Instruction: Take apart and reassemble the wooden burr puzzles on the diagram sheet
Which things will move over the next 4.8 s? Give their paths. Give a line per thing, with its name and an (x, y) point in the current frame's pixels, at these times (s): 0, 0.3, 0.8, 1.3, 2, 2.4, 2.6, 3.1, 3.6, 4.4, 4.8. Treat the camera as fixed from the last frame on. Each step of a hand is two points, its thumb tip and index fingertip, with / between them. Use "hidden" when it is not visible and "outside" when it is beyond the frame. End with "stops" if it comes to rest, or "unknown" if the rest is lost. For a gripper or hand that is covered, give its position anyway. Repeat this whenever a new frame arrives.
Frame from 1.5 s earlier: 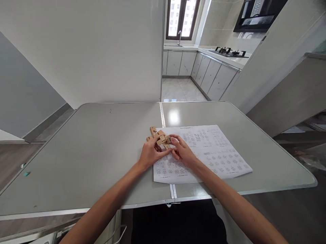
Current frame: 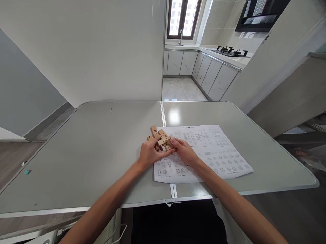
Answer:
small interlocked wooden burr puzzle: (164, 142) (164, 143) (164, 143) (164, 144) (165, 146) (174, 133) (188, 126) (202, 128) stops
flat wooden piece with long slot: (161, 132) (161, 132) (161, 132) (161, 132) (161, 132) (161, 132) (161, 132) (161, 132) (168, 135) (171, 135) (173, 134)
flat notched wooden piece: (149, 138) (149, 138) (149, 138) (149, 138) (149, 138) hidden hidden hidden hidden (149, 135) (153, 129)
flat notched wooden piece: (154, 131) (154, 131) (154, 131) (154, 131) (154, 131) (154, 131) (154, 131) (154, 131) (160, 130) (159, 128) (159, 128)
left hand: (172, 151)/(165, 137) (173, 151)/(167, 137) (172, 152)/(167, 137) (170, 151)/(166, 137) (170, 154)/(168, 139) (166, 146)/(163, 129) (162, 141)/(158, 129) (160, 142)/(156, 132) (161, 143)/(159, 132) (150, 137)/(144, 138) (153, 134)/(153, 138)
right hand: (171, 139)/(165, 143) (170, 140)/(166, 141) (169, 142)/(169, 140) (168, 142)/(166, 139) (169, 140)/(170, 148) (179, 131)/(178, 136) (188, 128)/(187, 130) (197, 128)/(197, 131) (170, 140)/(168, 136) (174, 143)/(174, 138) (174, 138)/(173, 141)

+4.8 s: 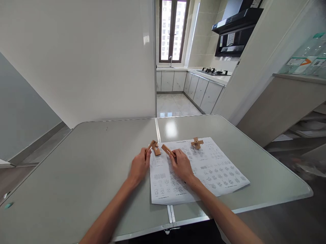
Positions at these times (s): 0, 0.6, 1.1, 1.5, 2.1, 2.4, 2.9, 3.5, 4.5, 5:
flat wooden piece with long slot: (168, 151) (166, 147) (161, 148) (159, 151) (158, 153) (158, 152) (147, 147) stops
flat notched wooden piece: (150, 146) (161, 153) (160, 153) (160, 153) (161, 151) (160, 150) (148, 144) stops
left hand: (150, 152)/(150, 156) (159, 155)/(159, 162) (158, 154)/(160, 161) (158, 154)/(158, 161) (160, 155)/(160, 161) (159, 154)/(159, 160) (148, 147)/(149, 154) stops
right hand: (172, 155)/(171, 157) (170, 154)/(167, 152) (170, 157)/(164, 147) (168, 160)/(161, 150) (167, 161)/(159, 152) (166, 161)/(158, 152) (158, 170)/(154, 154) (158, 168)/(154, 155) stops

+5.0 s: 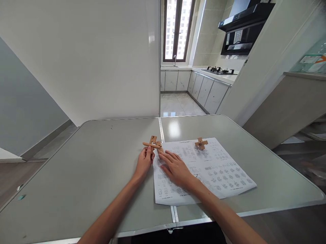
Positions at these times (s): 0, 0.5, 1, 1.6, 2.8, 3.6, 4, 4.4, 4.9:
flat wooden piece with long slot: (152, 145) (150, 145) (151, 145) (152, 145) (158, 150) (158, 150) (158, 152) (159, 153) (162, 154)
flat notched wooden piece: (152, 143) (151, 143) (151, 143) (152, 142) (158, 146) (158, 147) (160, 147) stops
flat notched wooden piece: (159, 147) (159, 147) (160, 142) (168, 143) (168, 145) (168, 146) (169, 150) (167, 151) (166, 155)
left hand: (152, 145)/(153, 153) (151, 145)/(152, 152) (151, 145)/(153, 152) (152, 145)/(153, 153) (161, 153)/(162, 151) (161, 153)/(161, 152) (163, 154)/(163, 153) (164, 155)/(159, 146) (164, 157)/(162, 151)
right hand: (162, 166)/(157, 155) (159, 152)/(162, 148) (165, 146)/(165, 150) (170, 145)/(168, 149) (170, 150)/(165, 142) (170, 152)/(165, 142) (168, 150)/(165, 147) (167, 151)/(163, 154) (166, 153)/(160, 150)

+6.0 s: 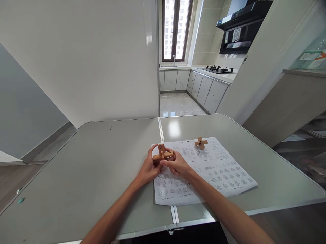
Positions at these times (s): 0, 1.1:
flat wooden piece with long slot: (163, 157) (186, 141)
flat notched wooden piece: (162, 151) (186, 138)
flat notched wooden piece: (170, 156) (188, 143)
right hand: (161, 162)/(159, 149) (178, 141)/(189, 136)

